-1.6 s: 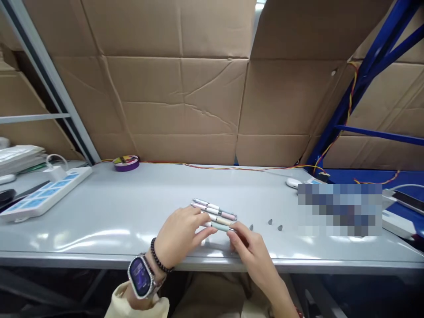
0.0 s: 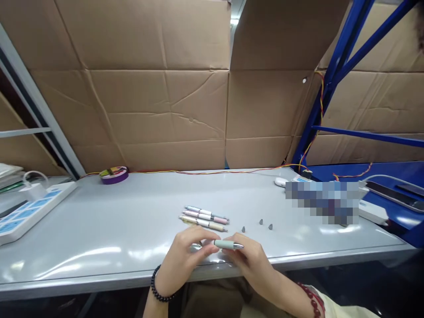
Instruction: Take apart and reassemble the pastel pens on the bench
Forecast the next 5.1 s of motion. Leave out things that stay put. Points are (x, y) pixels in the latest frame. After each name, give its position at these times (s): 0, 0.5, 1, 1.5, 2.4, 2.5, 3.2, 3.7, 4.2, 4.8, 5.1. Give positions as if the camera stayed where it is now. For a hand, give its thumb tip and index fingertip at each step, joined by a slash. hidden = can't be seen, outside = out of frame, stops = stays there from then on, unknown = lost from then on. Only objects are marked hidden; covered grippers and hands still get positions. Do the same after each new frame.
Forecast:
green and white pen: (216, 244) (217, 235) (216, 234) (213, 238) (190, 243) (192, 245) (215, 221) (233, 205) stops
silver cone pen tip: (238, 246) (234, 238) (236, 236) (238, 233) (216, 247) (218, 249) hidden hidden hidden hidden hidden
silver cone pen tip: (243, 229) (243, 229) (243, 229) (243, 229) (243, 229) (243, 229) (243, 229) (243, 229) (241, 226) (238, 222) (232, 225)
left hand: (215, 241)/(218, 240) (218, 240)/(220, 237) (216, 235)/(218, 232) (191, 218)/(191, 220) (161, 234)/(163, 226) (162, 234)/(165, 224) (164, 214)/(170, 206) (209, 227)/(215, 220) (199, 232)/(200, 225) (197, 231)/(198, 224) (200, 232)/(202, 228)
right hand: (226, 249)/(220, 251) (230, 243)/(232, 243) (232, 237)/(235, 242) (238, 234)/(236, 233) (224, 253)/(232, 254) (223, 258)/(226, 248) (247, 236)/(240, 233) (251, 213)/(247, 213) (238, 223)/(235, 221) (243, 225)/(242, 222) (240, 229)/(237, 231)

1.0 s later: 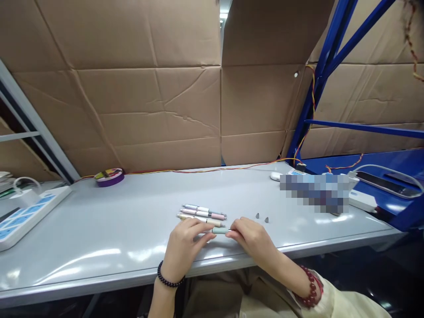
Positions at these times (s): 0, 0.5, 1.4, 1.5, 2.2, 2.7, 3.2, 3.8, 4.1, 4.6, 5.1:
green and white pen: (212, 231) (208, 234) (187, 240) (189, 242) (209, 217) (229, 202) stops
yellow and white pen: (201, 220) (201, 220) (201, 220) (201, 220) (201, 220) (203, 222) (199, 227) (201, 220) (203, 222) (207, 222) (211, 227)
silver cone pen tip: (233, 231) (235, 229) (213, 243) (215, 245) hidden hidden hidden hidden hidden hidden (247, 211)
silver cone pen tip: (240, 223) (240, 223) (240, 223) (240, 223) (240, 223) (240, 223) (238, 221) (235, 217) (229, 221) (233, 221) (232, 218)
left hand: (214, 232)/(216, 228) (188, 216)/(188, 218) (158, 233)/(161, 225) (159, 233)/(162, 224) (161, 214)/(167, 206) (206, 225)/(213, 218) (197, 230)/(197, 223) (195, 229)/(195, 222) (198, 229)/(199, 225) (203, 227)/(203, 225) (204, 228)/(204, 226)
right hand: (229, 233)/(232, 238) (234, 230)/(232, 229) (222, 248)/(230, 249) (220, 253)/(224, 244) (243, 230)/(236, 228) (248, 208)/(244, 209) (235, 219)/(232, 217) (239, 220)/(238, 218) (236, 225)/(234, 226) (236, 223)/(233, 221) (237, 221)/(240, 236)

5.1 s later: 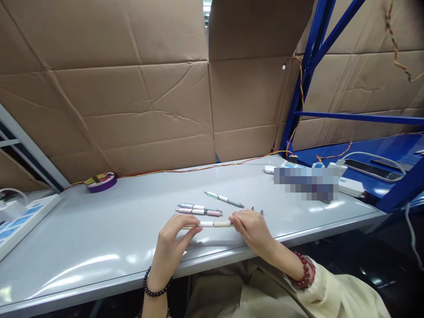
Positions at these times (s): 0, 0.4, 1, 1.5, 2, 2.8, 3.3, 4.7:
yellow and white pen: (207, 224) (203, 218) (203, 220) (204, 228) (195, 231) (188, 238) (188, 236) (221, 193)
silver cone pen tip: (227, 214) (226, 212) (228, 214) (226, 223) (223, 232) (215, 237) (214, 235) hidden
left hand: (199, 227)/(199, 224) (195, 222)/(196, 219) (195, 225)/(197, 223) (198, 233)/(194, 230) (168, 217)/(175, 230) (159, 227)/(164, 245) (157, 228)/(164, 243) (186, 213)/(187, 208)
right hand: (232, 217)/(236, 231) (229, 217)/(224, 212) (229, 218)/(224, 211) (233, 214)/(238, 232) (223, 235)/(229, 241) (224, 236)/(234, 246) (222, 236)/(232, 245) (239, 201)/(239, 203)

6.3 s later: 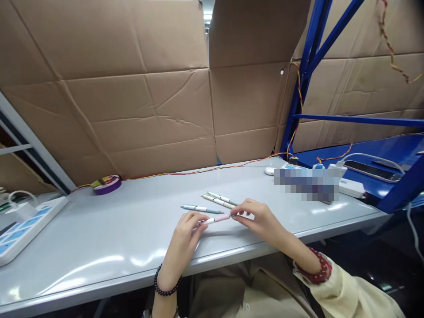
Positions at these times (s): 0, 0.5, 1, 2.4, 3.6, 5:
pink and white pen: (210, 221) (215, 225) (213, 221) (201, 224) (191, 235) (196, 225)
silver cone pen tip: (232, 216) (236, 217) (232, 210) hidden (219, 235) (222, 229)
left hand: (206, 224)/(212, 221) (210, 229)/(216, 228) (209, 224)/(217, 223) (202, 224)/(174, 195) (161, 228)/(170, 243) (168, 215)/(178, 223)
right hand: (235, 216)/(231, 216) (236, 216)/(235, 221) (236, 217)/(232, 194) (224, 238)/(235, 240) (236, 248)/(250, 255) (221, 230)/(224, 232)

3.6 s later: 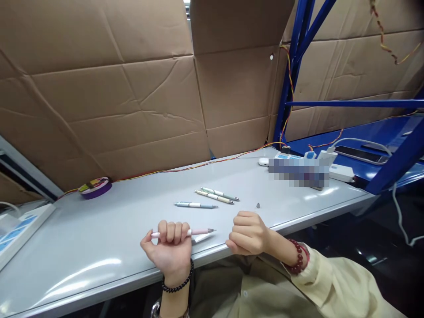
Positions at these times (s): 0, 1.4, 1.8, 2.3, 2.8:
pink and white pen: (184, 233) (189, 222) (205, 193) (224, 192) (227, 195)
blue and white pen: (195, 205) (195, 205) (195, 205) (198, 207) (201, 216)
silver cone pen tip: (212, 231) (215, 224) (223, 218) (232, 211) (240, 205)
left hand: (152, 229)/(162, 243) (157, 215)/(169, 222) (207, 205)/(201, 192) (202, 213)/(204, 205) (200, 216)/(200, 218)
right hand: (228, 243)/(243, 247) (215, 226)/(218, 226) (224, 208)/(227, 212) (239, 203)/(244, 208) (257, 200)/(252, 207)

